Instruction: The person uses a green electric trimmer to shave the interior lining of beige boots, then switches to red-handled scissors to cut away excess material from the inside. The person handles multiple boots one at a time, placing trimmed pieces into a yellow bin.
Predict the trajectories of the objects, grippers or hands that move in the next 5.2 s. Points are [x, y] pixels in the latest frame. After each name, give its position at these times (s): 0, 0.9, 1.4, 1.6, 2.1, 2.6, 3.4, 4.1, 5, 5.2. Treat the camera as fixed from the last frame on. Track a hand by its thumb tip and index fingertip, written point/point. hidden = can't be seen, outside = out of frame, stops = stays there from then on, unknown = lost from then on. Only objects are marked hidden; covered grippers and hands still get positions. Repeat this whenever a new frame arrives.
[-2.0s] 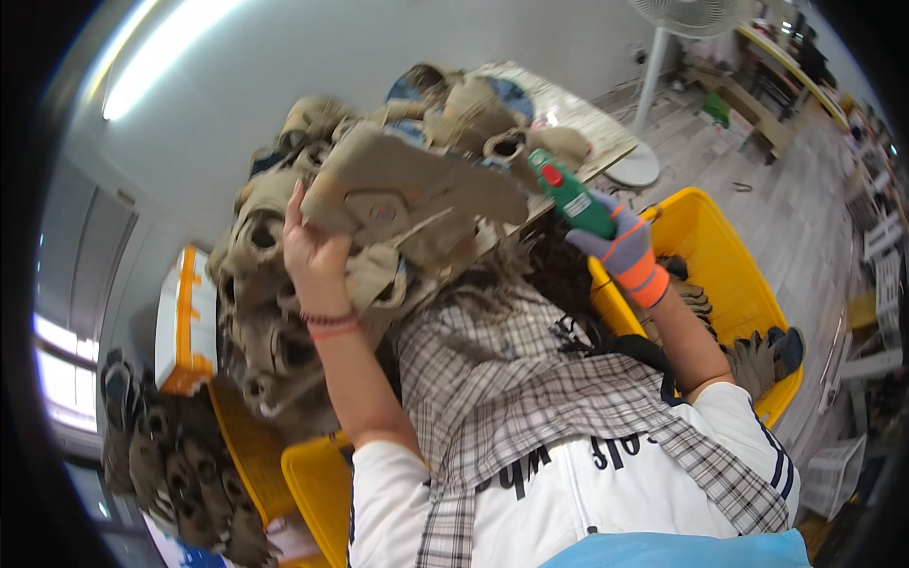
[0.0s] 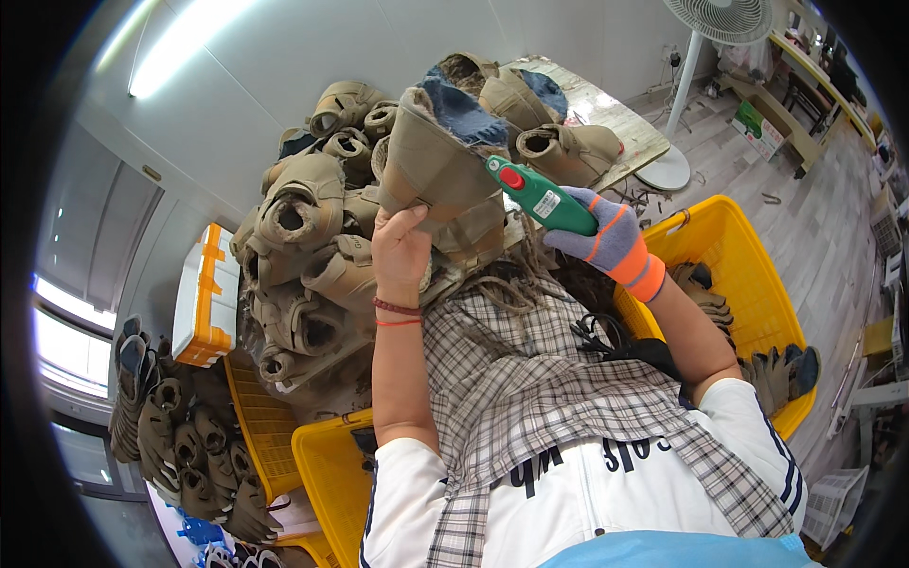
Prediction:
green electric trimmer: [540, 197] [560, 180] [570, 168] [602, 180] [617, 200] [620, 206] [607, 214] stops
beige boot upper: [433, 156] [461, 143] [474, 167] [401, 112] [367, 104] stops
beige boot upper: [511, 99] [511, 99] [511, 99] [511, 99] [508, 109] [522, 108] [447, 143] [450, 157] [448, 156] [456, 154]
left hand: [416, 210]/[413, 167] [475, 239]/[463, 241] [481, 265]/[478, 255] [413, 177]/[400, 160] [450, 159]/[459, 165] [468, 121]/[467, 124] [419, 179]/[418, 178] [431, 183]/[425, 187] [430, 184]/[426, 179] [427, 179]/[425, 177]
right hand: [548, 239]/[558, 192] [557, 209]/[562, 190] [568, 195]/[571, 184] [597, 203]/[600, 195] [610, 222]/[618, 215] [613, 225]/[620, 222] [600, 238]/[608, 226] [608, 240]/[616, 230] stops

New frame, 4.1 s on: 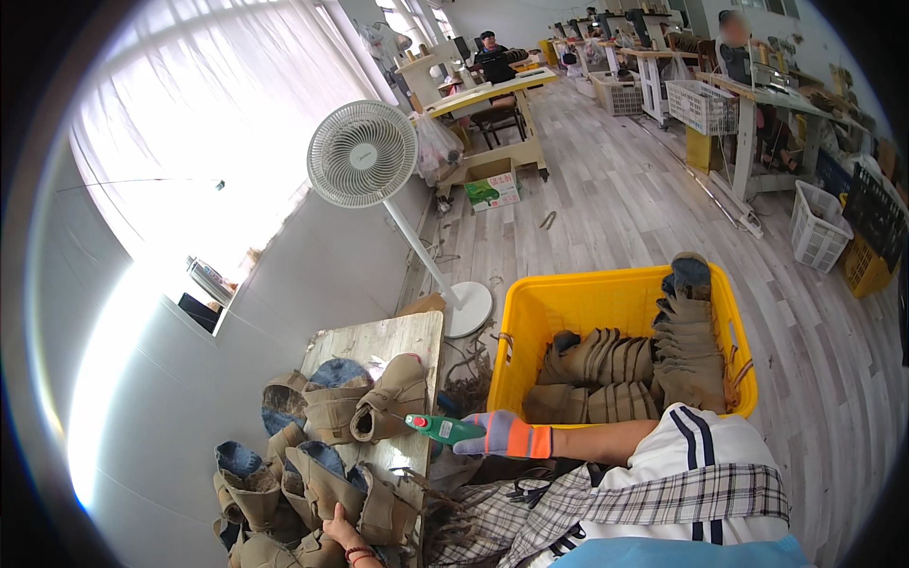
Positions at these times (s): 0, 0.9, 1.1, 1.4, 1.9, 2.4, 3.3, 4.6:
green electric trimmer: [446, 429] [448, 431] [447, 431] [449, 432] [446, 442] [436, 457] [406, 460] [389, 481]
beige boot upper: [327, 486] [325, 485] [326, 486] [317, 484] [294, 497] [288, 527] [310, 546] [305, 531]
left hand: [338, 503]/[337, 508] [338, 504]/[333, 501] [331, 506]/[330, 504] [315, 506]/[311, 502] [339, 528]/[321, 525] [303, 555]/[286, 550] outside/[269, 553] [278, 555]/[275, 537]
right hand: [458, 451]/[461, 431] [459, 453]/[462, 435] [459, 455]/[461, 435] [460, 455]/[463, 435] [462, 465]/[461, 443] [456, 479]/[451, 454] [434, 468]/[404, 437] [416, 492]/[384, 460]

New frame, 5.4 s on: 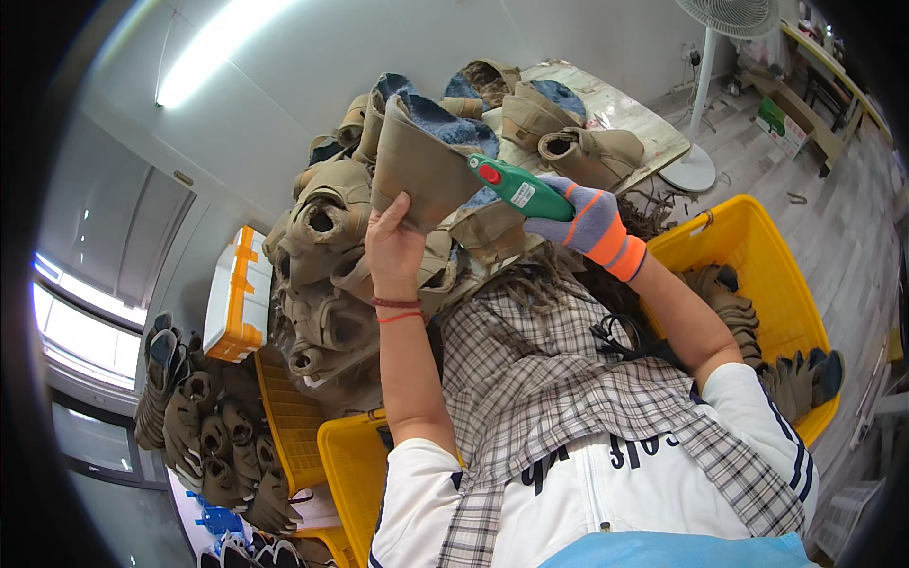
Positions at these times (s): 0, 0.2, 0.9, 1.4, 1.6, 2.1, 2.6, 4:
green electric trimmer: [521, 189] [520, 187] [538, 176] [539, 166] [571, 149] [645, 186] [643, 195] [588, 163]
beige boot upper: [426, 163] [427, 162] [444, 149] [460, 171] [455, 171] [474, 157] stops
beige boot upper: [537, 116] [537, 116] [537, 116] [537, 116] [537, 116] [537, 116] [541, 114] [413, 124]
left hand: [399, 196]/[400, 172] [424, 204]/[420, 179] [471, 230]/[460, 219] [478, 252]/[470, 234] [463, 239]/[450, 215] [435, 154]/[411, 129] [507, 120]/[518, 137] [329, 137]/[343, 124]
right hand: [531, 228]/[540, 181] [526, 226]/[537, 186] [537, 207]/[545, 192] [538, 192]/[540, 184] [568, 173]/[571, 167] [640, 198]/[642, 203] [638, 209]/[643, 212] [595, 195]/[616, 144]

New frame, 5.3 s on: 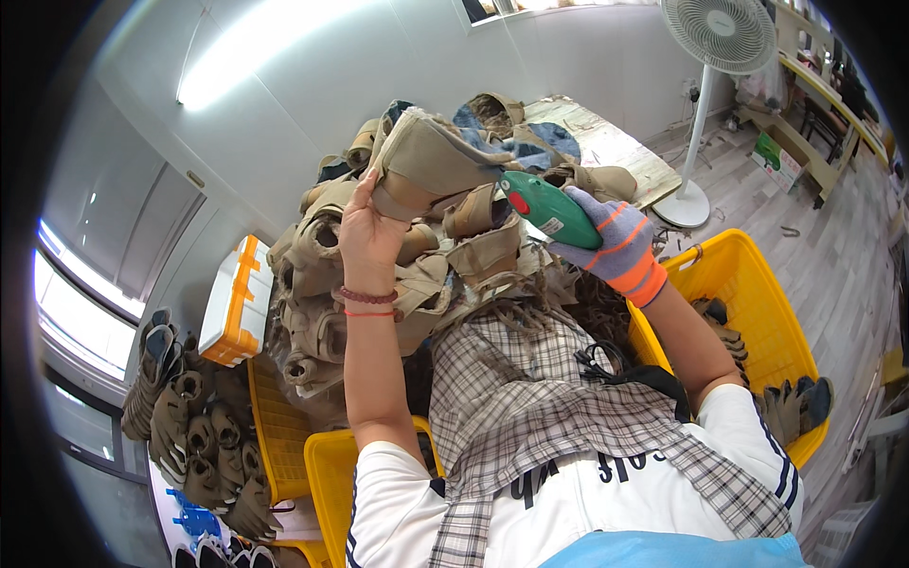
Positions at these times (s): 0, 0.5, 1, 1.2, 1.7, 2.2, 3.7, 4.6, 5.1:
green electric trimmer: [550, 209] [528, 208] [528, 198] [533, 193] [552, 169] [634, 194] [604, 217] [597, 218] [580, 215]
beige boot upper: [433, 163] [426, 165] [435, 162] [442, 160] [464, 181] [412, 227] stops
beige boot upper: [544, 146] [544, 146] [544, 146] [544, 146] [544, 146] [544, 146] [472, 156] [477, 160] [484, 151]
left hand: [369, 173]/[388, 157] [395, 205]/[398, 176] [442, 228]/[444, 225] [454, 241]/[452, 232] [451, 265]/[455, 256] [497, 165]/[503, 159] [392, 134]/[406, 134] [416, 150]/[429, 145] [425, 159]/[440, 143]
right hand: [557, 243]/[574, 189] [530, 249]/[543, 201] [527, 233]/[536, 200] [533, 225]/[540, 202] [550, 191]/[552, 184] [629, 211]/[632, 215] [607, 250]/[630, 205] [600, 251]/[621, 206] [582, 250]/[603, 203]

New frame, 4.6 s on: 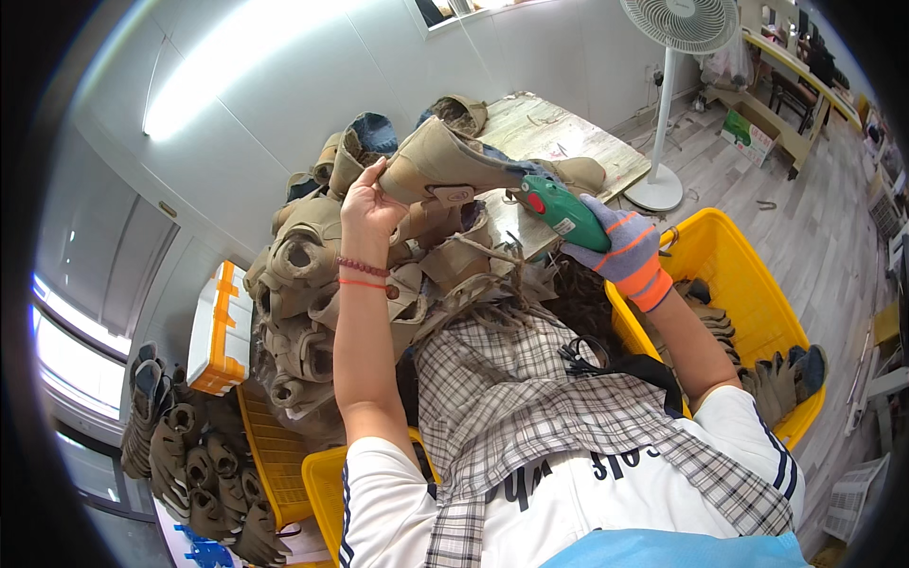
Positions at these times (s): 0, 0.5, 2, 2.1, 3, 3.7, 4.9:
green electric trimmer: [564, 212] [546, 210] [551, 180] [551, 180] [611, 199] [597, 218] [596, 231]
beige boot upper: [362, 149] [362, 149] [362, 149] [362, 149] [362, 149] [355, 156] [440, 138]
beige boot upper: [440, 165] [446, 155] [460, 157] [461, 157] [440, 210] stops
beige boot upper: hidden hidden hidden hidden [456, 124] [504, 152] [504, 152]
left hand: [377, 161]/[390, 155] [385, 170]/[400, 152] [465, 251]/[466, 242] [464, 252]/[465, 243] [441, 149]/[443, 151] [352, 190]/[350, 192] [352, 181]/[352, 181]
right hand: [570, 245]/[587, 197] [551, 245]/[568, 196] [550, 205]/[552, 198] [551, 204]/[554, 198] [613, 211]/[616, 223] [602, 231]/[605, 241] [598, 246]/[600, 248]

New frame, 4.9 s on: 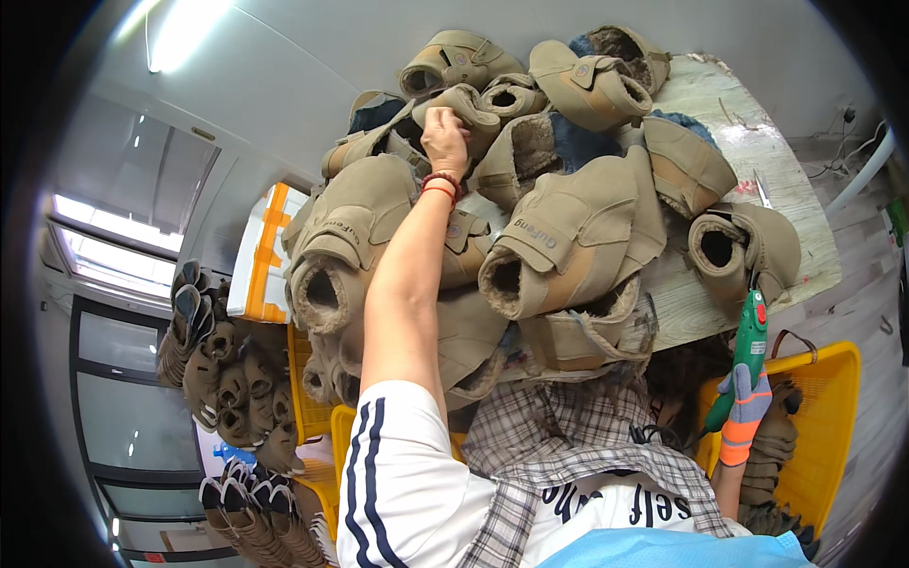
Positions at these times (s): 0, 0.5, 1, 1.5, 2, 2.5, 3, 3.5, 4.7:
green electric trimmer: [748, 341] [749, 344] [748, 349] [749, 350] [749, 348] [750, 348] [760, 369] [750, 388] [679, 451]
beige boot upper: [372, 148] [364, 152] [362, 154] [364, 140] [386, 94] [364, 65] [587, 108] [580, 115] [485, 247]
left hand: [445, 117]/[445, 116] [424, 173]/[423, 169] [407, 196]/[417, 184] [411, 168]/[415, 168] [412, 112]/[413, 109] [359, 63]/[382, 38] [607, 155]/[631, 134] [517, 136]/[517, 143] [329, 297]/[346, 281]
right hand: [740, 366]/[739, 362] [740, 368]/[738, 364] [740, 373]/[737, 367] [740, 375]/[739, 367] [741, 370]/[740, 365] [739, 372]/[740, 365] [745, 392]/[749, 382] [728, 415]/[737, 402] [666, 470]/[718, 454]

